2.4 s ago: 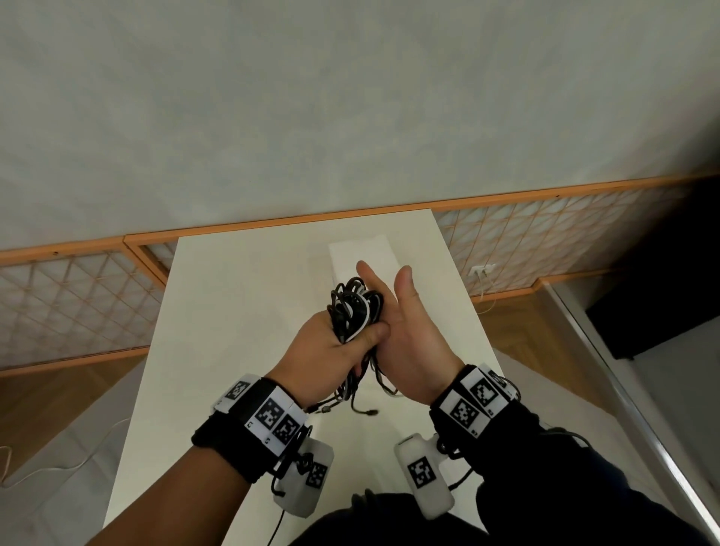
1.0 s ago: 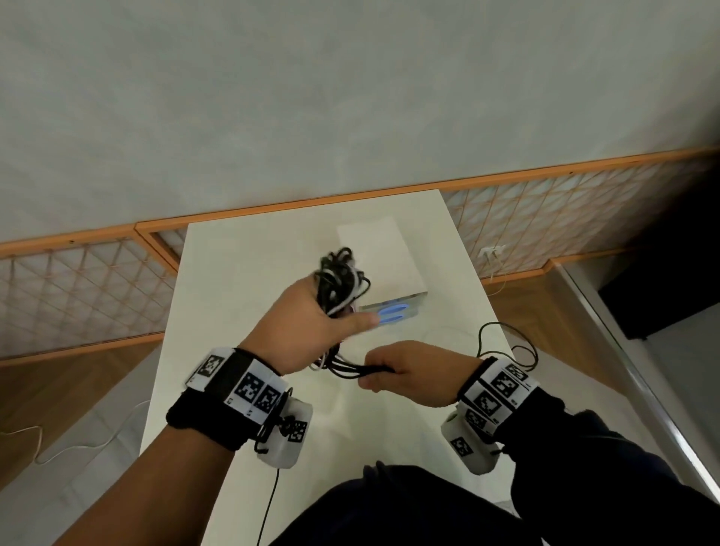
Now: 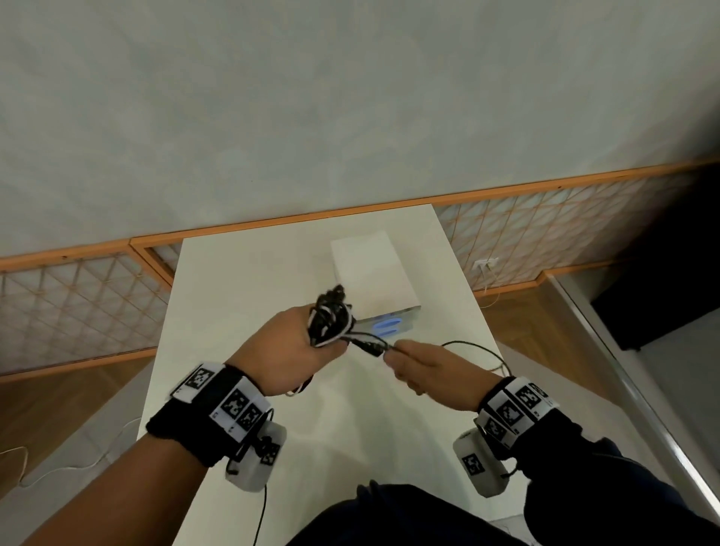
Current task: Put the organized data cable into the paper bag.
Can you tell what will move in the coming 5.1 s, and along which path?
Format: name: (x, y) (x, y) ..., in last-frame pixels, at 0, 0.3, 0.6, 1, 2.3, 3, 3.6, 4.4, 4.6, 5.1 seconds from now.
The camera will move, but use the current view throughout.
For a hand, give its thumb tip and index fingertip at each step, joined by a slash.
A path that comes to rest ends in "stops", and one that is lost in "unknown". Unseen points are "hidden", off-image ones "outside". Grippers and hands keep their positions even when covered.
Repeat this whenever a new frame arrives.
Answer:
bundle of black and white cables: (328, 324) (339, 324) (352, 327) (353, 323) (352, 348) (353, 343) (360, 341) (370, 335) (376, 337) (263, 269)
left hand: (348, 337)/(349, 332) (369, 314)/(374, 327) (388, 339)/(390, 304) (377, 336)/(381, 332) (386, 363)/(387, 347) (380, 358)/(384, 346) (386, 350)/(376, 324) (389, 354)/(393, 352) (383, 361)/(387, 362) (292, 255)/(303, 261)
right hand: (383, 353)/(397, 375) (401, 289)/(370, 296) (393, 271)/(353, 290) (371, 268)/(341, 276) (390, 311)/(384, 334) (376, 288)/(366, 282) (326, 318)/(341, 304) (348, 309)/(357, 303) (349, 315)/(360, 306) (373, 339)/(368, 367)

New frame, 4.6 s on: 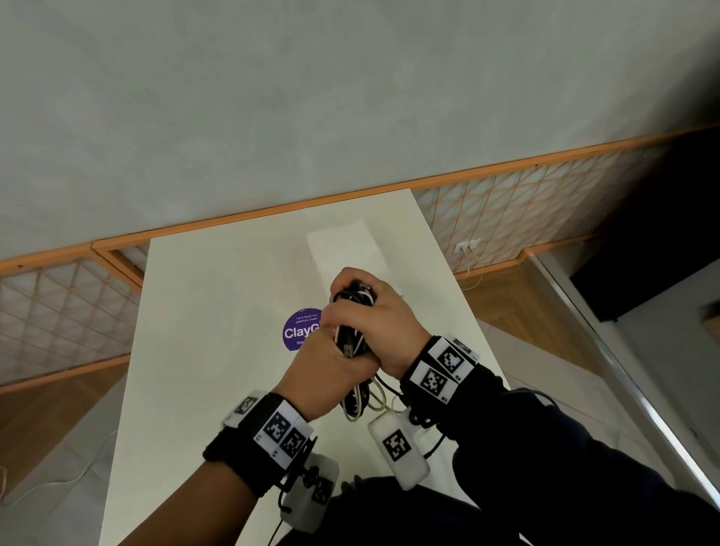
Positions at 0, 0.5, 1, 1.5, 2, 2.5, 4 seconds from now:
bundle of black and white cables: (354, 335) (227, 271) (308, 324) (320, 327) (247, 310) (315, 343) (368, 389)
left hand: (363, 358)/(367, 361) (259, 254)/(271, 259) (349, 338)/(328, 350) (353, 332)/(355, 330) (282, 296)/(275, 314) (354, 348)/(342, 355) (383, 407)/(378, 410)
right hand: (324, 314)/(334, 304) (352, 336)/(348, 366) (379, 291)/(389, 309) (362, 267)/(347, 292) (357, 362)/(341, 376) (376, 327)/(360, 337) (349, 355)/(346, 352)

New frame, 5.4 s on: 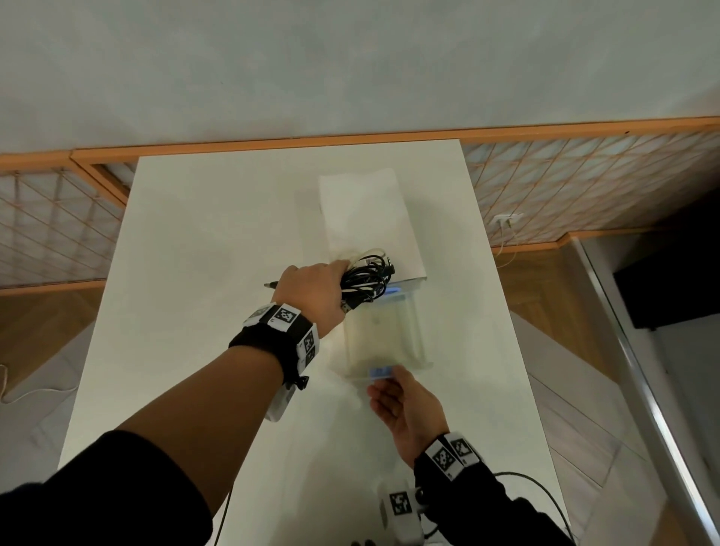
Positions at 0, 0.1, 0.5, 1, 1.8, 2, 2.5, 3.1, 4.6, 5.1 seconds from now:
bundle of black and white cables: (349, 283) (350, 283) (356, 290) (395, 362) (401, 348) (393, 348) (394, 345) (405, 348) (395, 350) (417, 352)
clear plastic drawer with blue handle: (382, 332) (383, 342) (384, 346) (386, 345) (384, 352) stops
left hand: (352, 291)/(348, 268) (351, 291)/(347, 267) (353, 292)/(345, 276) (406, 351)/(391, 372) (405, 377)/(384, 328) (417, 387)/(387, 324) (415, 373)/(401, 326) (408, 344)/(379, 301) (347, 350)/(358, 318) (372, 332)/(372, 308)
right hand: (391, 370)/(377, 375) (391, 384)/(377, 390) (397, 392)/(380, 396) (390, 392)/(373, 391) (387, 400)/(367, 402) (384, 401)/(364, 395) (382, 396)/(364, 399) stops

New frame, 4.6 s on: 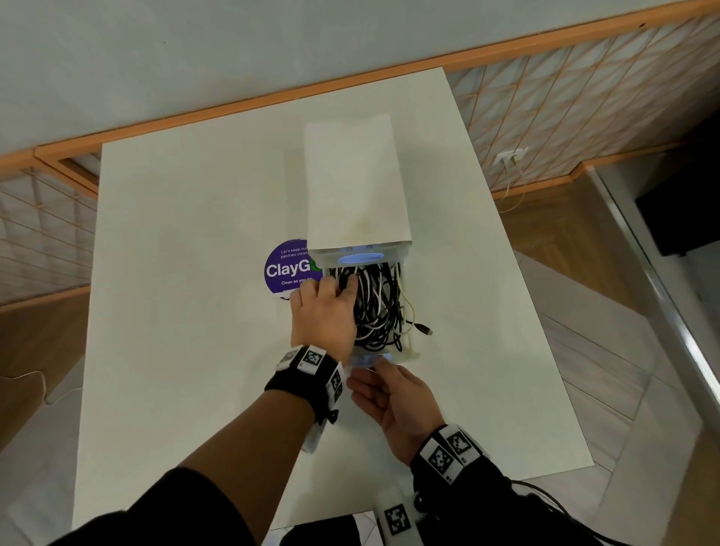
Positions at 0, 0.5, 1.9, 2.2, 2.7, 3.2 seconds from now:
bundle of black and white cables: (372, 305) (382, 302) (377, 292) (383, 273) stops
clear plastic drawer with blue handle: (372, 315) (376, 313) (373, 306) (377, 304) (374, 286) (375, 272)
left hand: (340, 314)/(348, 280) (358, 292)/(357, 267) (397, 365)/(415, 337) (367, 238)/(382, 209) (355, 238)/(379, 213) (351, 241)/(381, 214)
right hand: (377, 359)/(362, 365) (379, 357)/(363, 364) (405, 325)/(372, 345) (398, 332)/(370, 353) (388, 303)/(358, 324) (374, 280)/(354, 293)

